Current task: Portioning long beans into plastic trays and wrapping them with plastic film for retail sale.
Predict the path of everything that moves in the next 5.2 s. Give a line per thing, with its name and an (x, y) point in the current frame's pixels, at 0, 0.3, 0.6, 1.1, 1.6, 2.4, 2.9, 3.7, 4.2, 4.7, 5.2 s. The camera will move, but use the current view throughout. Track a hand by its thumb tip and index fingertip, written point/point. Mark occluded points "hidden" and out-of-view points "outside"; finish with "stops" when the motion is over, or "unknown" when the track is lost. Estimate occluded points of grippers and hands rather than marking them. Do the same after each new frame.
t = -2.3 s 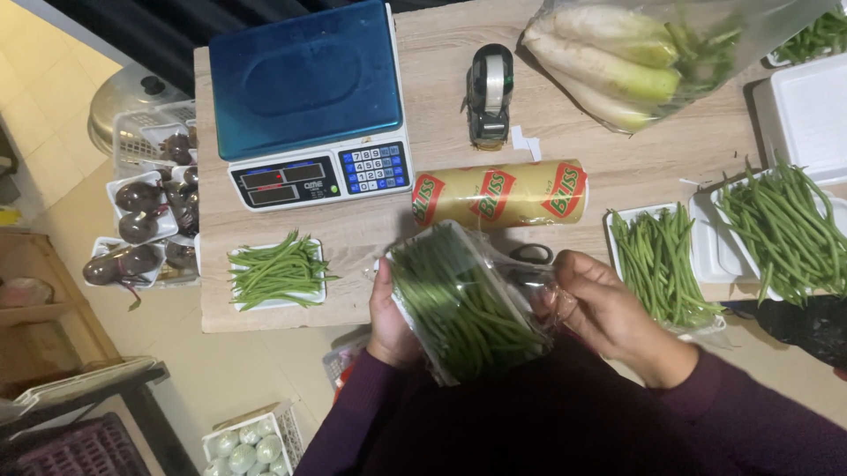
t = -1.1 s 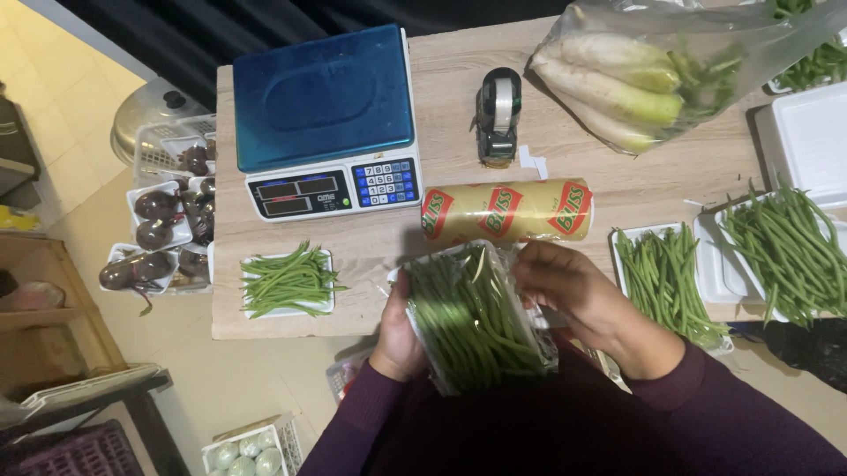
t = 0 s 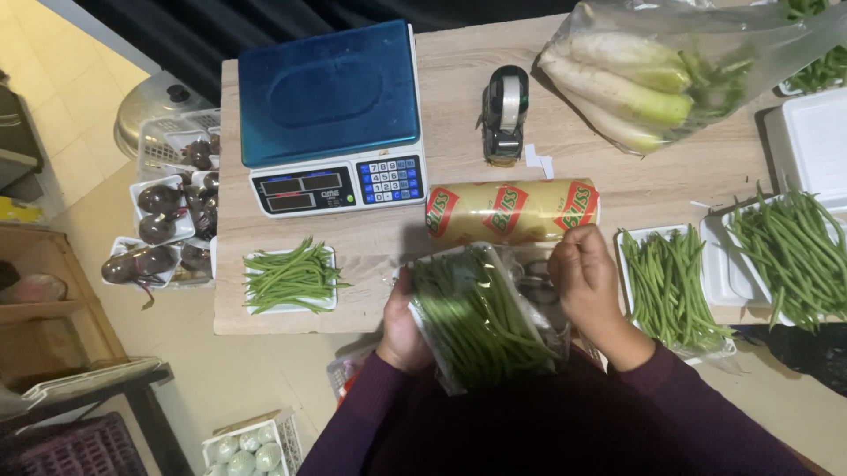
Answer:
film-wrapped white tray of green beans: (476, 319) (476, 321) (470, 312) (470, 250) (488, 256) (480, 196) (507, 253) (500, 269) (478, 282) (460, 271) (459, 267)
left hand: (407, 262)/(461, 253) (413, 265)/(465, 253) (396, 266)/(441, 253) (377, 214)/(430, 195) (468, 173)/(504, 183) (373, 199)/(430, 148) (422, 186)/(474, 180) (420, 194)/(480, 198) (402, 223)/(457, 220) (371, 224)/(434, 214) (361, 227)/(417, 216)
right hand: (566, 242)/(559, 249) (486, 282)/(473, 274) (490, 276)/(472, 267) (488, 230)/(463, 224) (569, 189)/(529, 196) (572, 213)/(566, 196) (553, 194)/(549, 163) (560, 197)/(550, 201) (617, 182)/(610, 188) (541, 289)/(541, 275) (531, 276)/(529, 274)

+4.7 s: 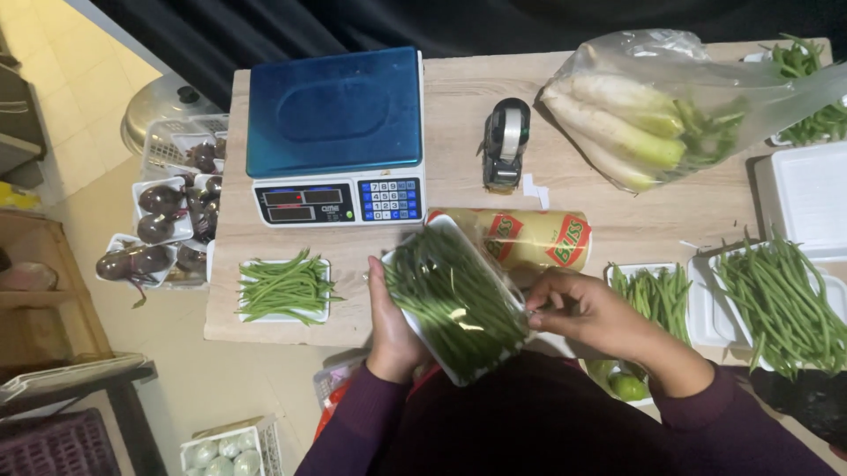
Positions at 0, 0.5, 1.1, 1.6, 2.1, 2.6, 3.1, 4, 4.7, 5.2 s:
film-wrapped white tray of green beans: (454, 300) (453, 296) (451, 290) (433, 301) (449, 325) (480, 353) (484, 349) (430, 293) (408, 310) (412, 303)
left hand: (371, 250)/(433, 242) (361, 251)/(416, 242) (357, 237)/(422, 225) (336, 243)/(415, 234) (373, 265)/(443, 261) (405, 281)/(466, 281) (413, 283)/(440, 262) (343, 261)/(398, 232) (329, 265)/(372, 232) (328, 264)/(376, 233)
right hand: (532, 323)/(532, 310) (522, 311)/(521, 308) (535, 292)/(526, 275) (542, 288)/(532, 290) (495, 265)/(496, 268) (546, 266)/(545, 275) (522, 270)/(520, 269) (526, 344)/(503, 336) (498, 372)/(487, 374) (514, 333)/(508, 339)

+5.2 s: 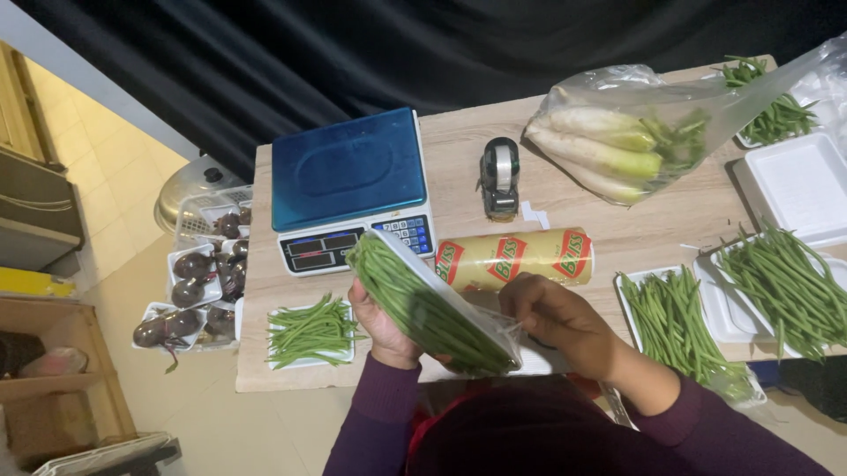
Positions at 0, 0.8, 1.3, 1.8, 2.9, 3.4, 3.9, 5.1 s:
film-wrapped white tray of green beans: (433, 303) (421, 307) (410, 328) (413, 331) (439, 284) (347, 164) (364, 154) (373, 164)
left hand: (356, 280)/(395, 250) (345, 284)/(388, 250) (331, 304)/(387, 267) (339, 302)/(381, 272) (437, 308)/(379, 256) (335, 117)/(336, 144) (357, 125)/(328, 127) (314, 369)/(302, 373)
right hand: (527, 314)/(522, 321) (501, 313)/(496, 322) (502, 332)/(488, 338) (493, 326)/(491, 334) (489, 298)/(478, 296) unknown

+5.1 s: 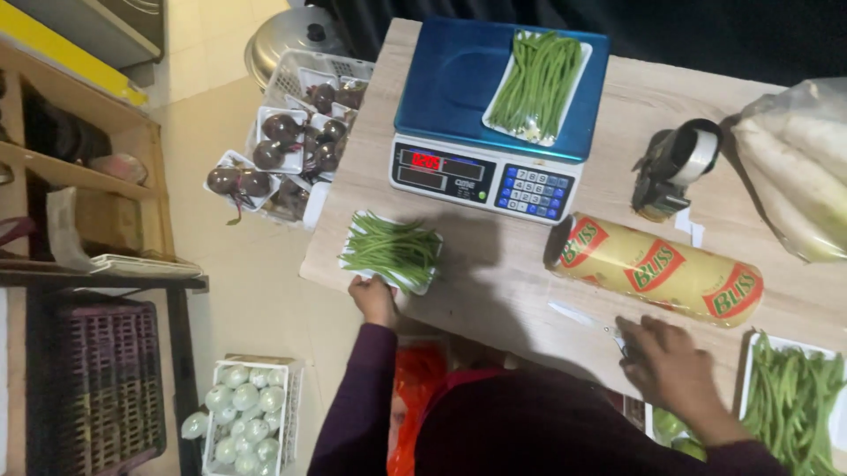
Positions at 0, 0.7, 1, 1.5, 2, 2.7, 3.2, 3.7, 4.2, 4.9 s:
white foam tray of green beans: (392, 251) (395, 259) (408, 270) (546, 283) (660, 301) (686, 315) (670, 319) (803, 355) outside outside
yellow Bliss cling film roll: (655, 268) (655, 268) (655, 268) (655, 268) (655, 268) (655, 268) (655, 268) (655, 268) (655, 268) (634, 315)
black-handled scissors: (611, 332) (536, 292) (530, 298) (530, 298) (530, 298) (530, 298) (530, 298) (534, 299) (499, 292) (506, 297)
left hand: (375, 277)/(360, 275) (377, 282)/(365, 277) (379, 288)/(370, 279) (506, 281)/(499, 254) (615, 292)/(597, 267) (644, 380)/(629, 387) (622, 364)/(604, 379) (567, 332)/(580, 316) (466, 271)/(483, 256) (576, 259)/(574, 270)
right hand: (624, 370)/(620, 319) (527, 315)/(527, 292) (480, 238)/(471, 226) (583, 257)/(576, 252) (739, 314)/(720, 303) (750, 336)/(735, 321) (717, 343)/(703, 329) outside/(832, 358) outside outside

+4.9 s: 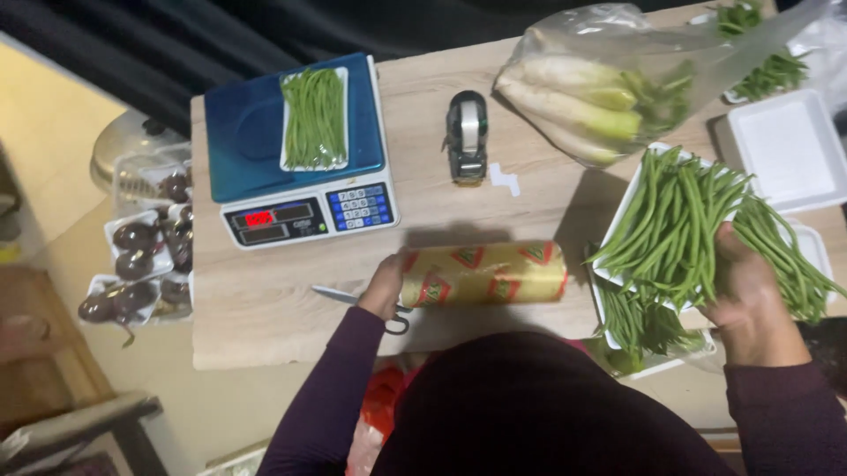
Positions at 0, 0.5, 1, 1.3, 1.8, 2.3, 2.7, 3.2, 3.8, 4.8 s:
white foam tray of green beans: (671, 226) (676, 202) (671, 204) (668, 213) (681, 230) (687, 230) (680, 232) (596, 158) (497, 199) (513, 252)
yellow Bliss cling film roll: (482, 274) (490, 278) (493, 274) (499, 274) (493, 263) (492, 259) (493, 257) (494, 259) (509, 253) (509, 253)
left hand: (411, 249)/(420, 257) (409, 297)/(425, 273) (422, 278)/(425, 277) (435, 261)/(437, 241) (483, 244)/(476, 259) (481, 230)/(477, 245) (516, 245)/(508, 251) (522, 255)/(524, 272) (573, 331)/(565, 333) (547, 167)/(557, 168)
right hand: (726, 219)/(717, 240) (726, 199)/(720, 218) (722, 200)/(718, 222) (719, 202)/(715, 232) (734, 223)/(716, 236) (744, 228)/(727, 240) (738, 225)/(718, 245) (644, 139)/(616, 142) (529, 175)/(506, 186) (562, 189)/(519, 199)

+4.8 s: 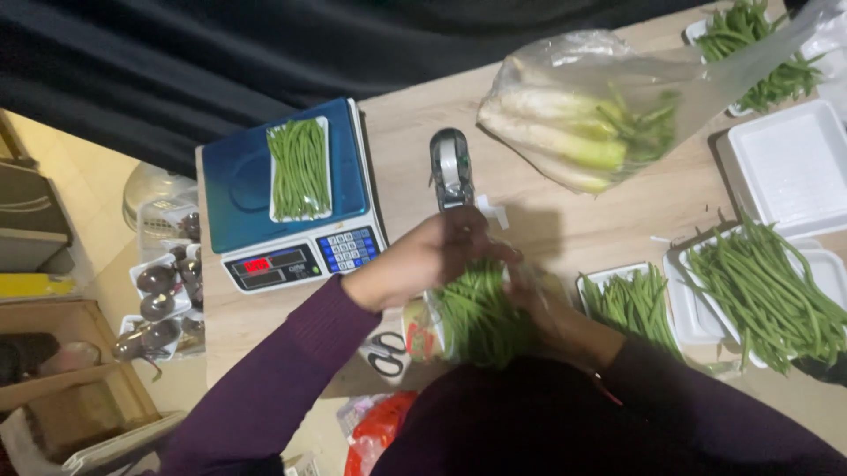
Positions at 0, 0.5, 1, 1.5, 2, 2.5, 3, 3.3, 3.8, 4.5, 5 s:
left hand: (489, 245)/(500, 245) (455, 214)/(466, 193) (454, 197)/(463, 208) (457, 196)/(462, 202) (455, 195)/(461, 206) (455, 195)/(460, 207) (453, 195)/(459, 206) (455, 196)/(461, 206) (451, 197)/(457, 207) (456, 196)/(461, 206) (457, 196)/(469, 205)
right hand: (520, 252)/(486, 256) (506, 300)/(502, 291) (502, 286)/(504, 293) (523, 240)/(507, 235) (505, 231)/(494, 230) (502, 231)/(498, 236) (511, 230)/(504, 229) (489, 267)/(506, 249) (498, 247)/(504, 245) (545, 220)/(540, 229) (531, 220)/(530, 225)

